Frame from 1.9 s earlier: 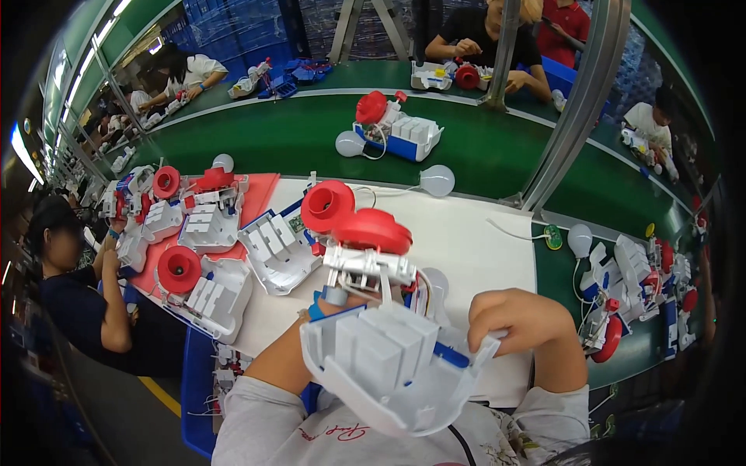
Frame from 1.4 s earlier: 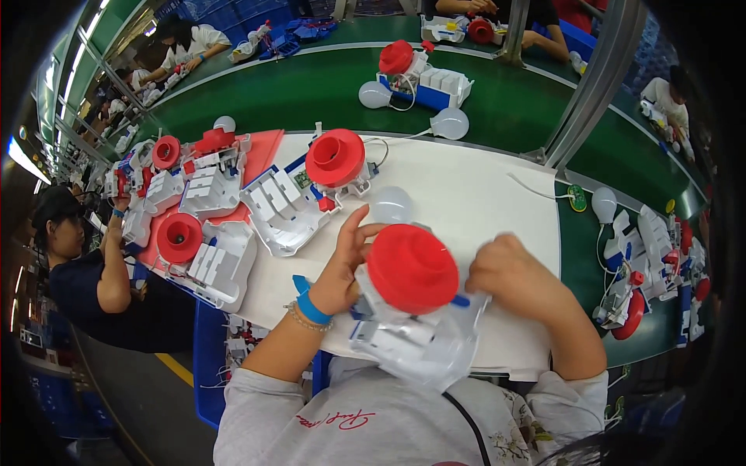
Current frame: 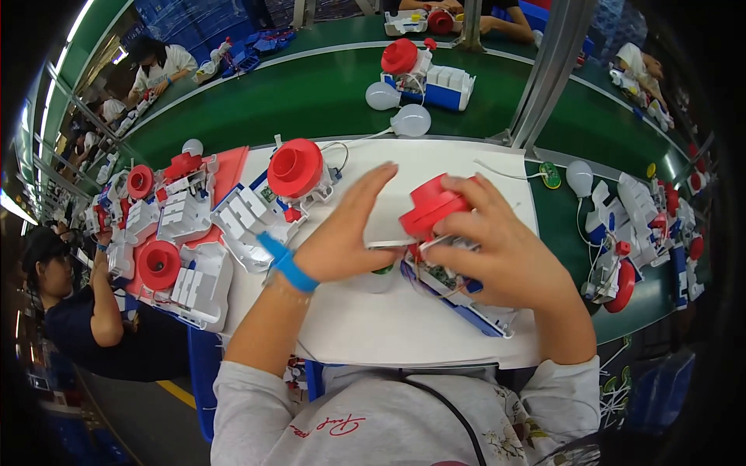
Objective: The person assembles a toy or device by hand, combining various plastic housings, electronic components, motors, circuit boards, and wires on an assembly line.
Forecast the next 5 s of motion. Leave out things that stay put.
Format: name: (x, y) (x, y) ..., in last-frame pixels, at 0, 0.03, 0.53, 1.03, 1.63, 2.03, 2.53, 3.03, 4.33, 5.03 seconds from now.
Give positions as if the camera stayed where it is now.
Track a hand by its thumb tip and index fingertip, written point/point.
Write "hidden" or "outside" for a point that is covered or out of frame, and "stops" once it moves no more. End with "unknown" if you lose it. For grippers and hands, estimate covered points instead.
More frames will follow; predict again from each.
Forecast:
white and blue plastic housing: (466, 297) (466, 297) (466, 297) (466, 297) (466, 297) (466, 297) (466, 297) (466, 297) (464, 219) (465, 219)
white motor mechanism with red wheel: (438, 219) (435, 220) (432, 195) (427, 210) (432, 211) (440, 198) (406, 200) (378, 199) (384, 216) (370, 217)
left hand: (395, 259)/(392, 176) (401, 261)/(403, 175) (399, 245)/(400, 186) (403, 252)/(396, 208) (391, 251)/(380, 201) (365, 237)/(355, 210) (402, 243)/(381, 195) (376, 223)/(362, 205) (381, 242)/(371, 222) (358, 239)/(350, 221)
right hand: (463, 272)/(439, 256) (461, 273)/(438, 259) (469, 232)/(460, 201) (461, 223)/(458, 186) (460, 226)/(464, 194) (459, 217)/(473, 191) (443, 212)/(449, 184) (458, 251)/(447, 239) (440, 277)/(437, 274) (427, 265)/(424, 258)

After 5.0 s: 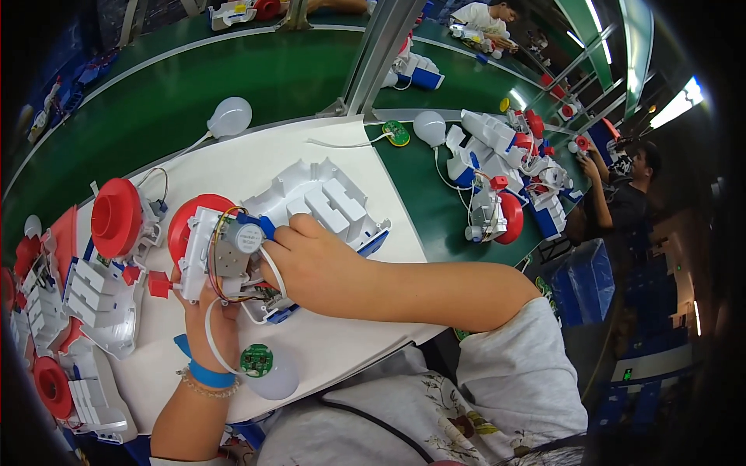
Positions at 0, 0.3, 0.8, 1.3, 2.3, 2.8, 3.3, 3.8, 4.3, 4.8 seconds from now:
white and blue plastic housing: (312, 212) (305, 216) (301, 214) (303, 221) (286, 246) (299, 244) (299, 266) (298, 269) (295, 269) (301, 267)
left hand: (206, 275)/(192, 256) (220, 277)/(204, 259) (234, 272)/(204, 249) (224, 290)/(206, 272) (239, 297)/(204, 262) (221, 286)/(196, 254) (222, 284)/(198, 247) stops
right hand: (289, 276)/(283, 270) (287, 279)/(286, 275) (289, 272)/(282, 269) (285, 287)/(275, 282) (298, 248)/(285, 237) (291, 247)/(283, 252) (288, 248)/(277, 247) (290, 254)/(280, 250) (292, 250)/(274, 248) (298, 253)/(276, 255)

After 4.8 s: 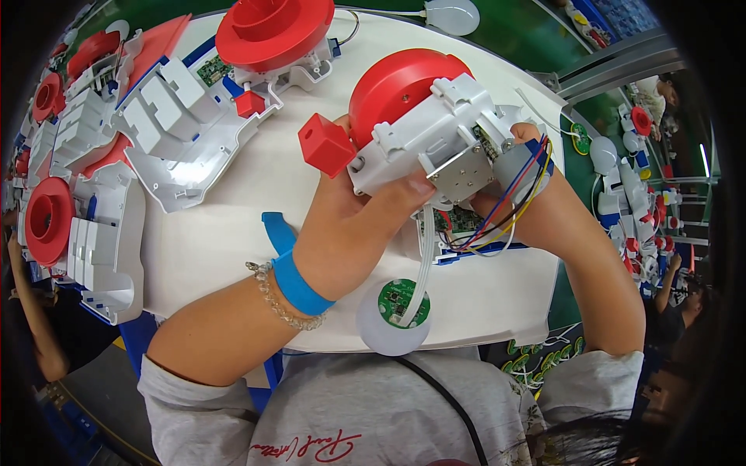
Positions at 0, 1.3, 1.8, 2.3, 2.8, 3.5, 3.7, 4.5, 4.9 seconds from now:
white and blue plastic housing: (478, 210) (476, 208) (479, 211) (480, 208) (486, 186) (490, 186) (490, 186) (498, 175) (493, 178)
white motor mechanism with red wheel: hidden (421, 128) (429, 133) (425, 130) (408, 128) (403, 115) (396, 113) (409, 117) (420, 124)
green and yellow circuit board with white cable: (579, 139) (579, 139) (579, 139) (579, 139) (579, 139) (569, 152) (565, 157) hidden hidden
right hand: (483, 194)/(463, 181) (477, 190)/(465, 179) (483, 202)/(469, 186) (469, 191)/(463, 168) (466, 196)/(464, 161) (546, 99)/(532, 100) (567, 122)/(549, 114) (491, 211)/(486, 203) (495, 214)/(494, 208)

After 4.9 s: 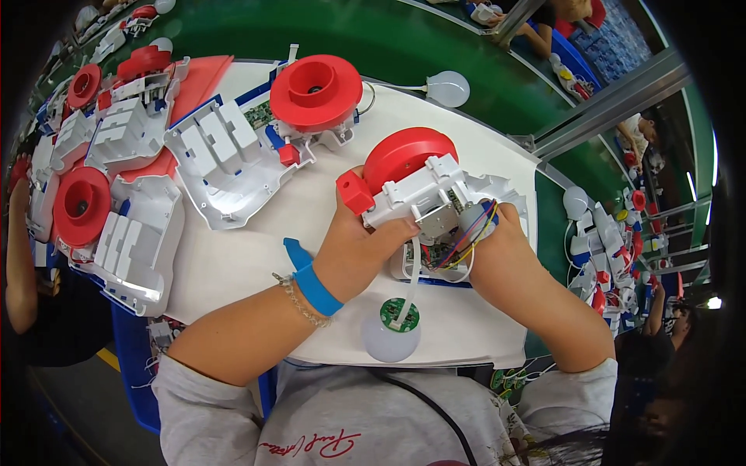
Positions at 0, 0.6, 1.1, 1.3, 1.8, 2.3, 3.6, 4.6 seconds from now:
white and blue plastic housing: (472, 227) (476, 225) (483, 229) (466, 240) (530, 44) (405, 7) (571, 106) (571, 106)
white motor mechanism with red wheel: (415, 184) (422, 188) (458, 224) (448, 212) outside outside (536, 69) (536, 69)
left hand: (414, 223)/(385, 167) (416, 231)/(389, 165) (437, 250)/(425, 169) (432, 237)/(412, 163) (379, 190)/(366, 147) (415, 226)/(413, 192) (397, 241)/(414, 223) (406, 243)/(420, 229)
right hand: (472, 256)/(472, 251) (463, 256)/(463, 247) (491, 288)/(493, 268) (500, 285)/(503, 266) (562, 69)/(563, 54) (419, 28)/(430, 16) (525, 422)/(531, 424) (555, 411)/(560, 410)

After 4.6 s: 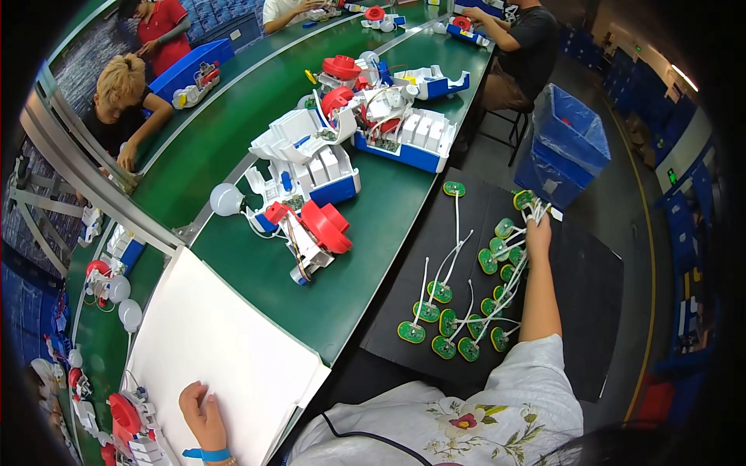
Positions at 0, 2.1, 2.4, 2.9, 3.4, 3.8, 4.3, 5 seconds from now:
white and blue plastic housing: (142, 449) (142, 449) (142, 449) (142, 449) (142, 449) (173, 450) (169, 421) (194, 419)
white motor mechanism with red wheel: (128, 412) (128, 412) (128, 412) (128, 412) (128, 412) (136, 404) (150, 371) (152, 381)
white toy assembly with red wheel and bulb: (79, 383) (79, 383) (79, 383) (79, 383) (79, 383) (79, 383) (79, 383) (94, 343)
bunch of green and yellow wired circuit boards: (519, 227) (368, 80) (87, 311) (197, 321) (187, 326) stops
left hand: (210, 400)/(203, 389) (225, 407)/(217, 397) (214, 412)/(204, 404) (215, 411)/(207, 401) (182, 433)/(165, 428) (221, 417)/(194, 407) (212, 460)/(184, 429) (114, 370)/(108, 366)

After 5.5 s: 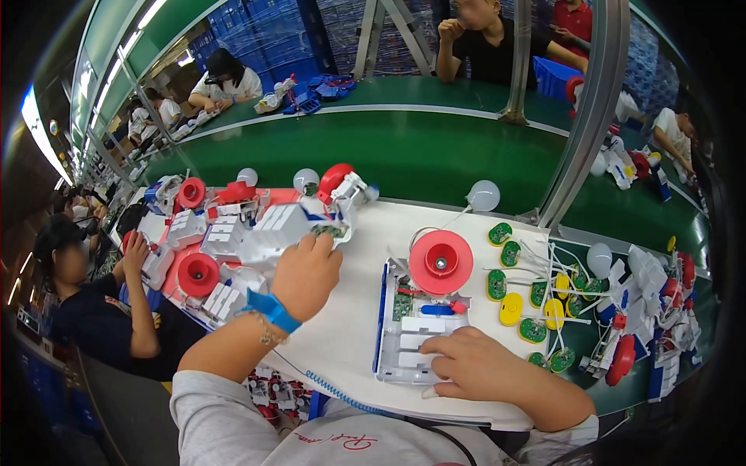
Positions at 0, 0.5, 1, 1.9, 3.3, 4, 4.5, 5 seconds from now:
white and blue plastic housing: (417, 336) (430, 330) (461, 315) (451, 331) (463, 326) (464, 323) (459, 334) (467, 328)
white motor mechanism with red wheel: (441, 264) (438, 260) (409, 254) (417, 263) (405, 278) (413, 291) (420, 295) (413, 296)
white toy assembly with red wheel and bulb: (303, 219) (299, 236) (302, 245) stops
left hand: (331, 270)/(328, 268) (364, 262)/(354, 234) (426, 282)/(406, 225) (398, 291)/(389, 230) (393, 295)/(401, 270) (402, 315)/(391, 279) (402, 317)/(389, 275) (385, 303)/(406, 289)
right hand: (437, 392)/(441, 373) (418, 413)/(394, 390) (479, 382)/(494, 374) (445, 291)/(448, 264) (446, 320)/(449, 308) (449, 332)/(449, 329) (455, 339)/(446, 328) (456, 340)/(450, 330)

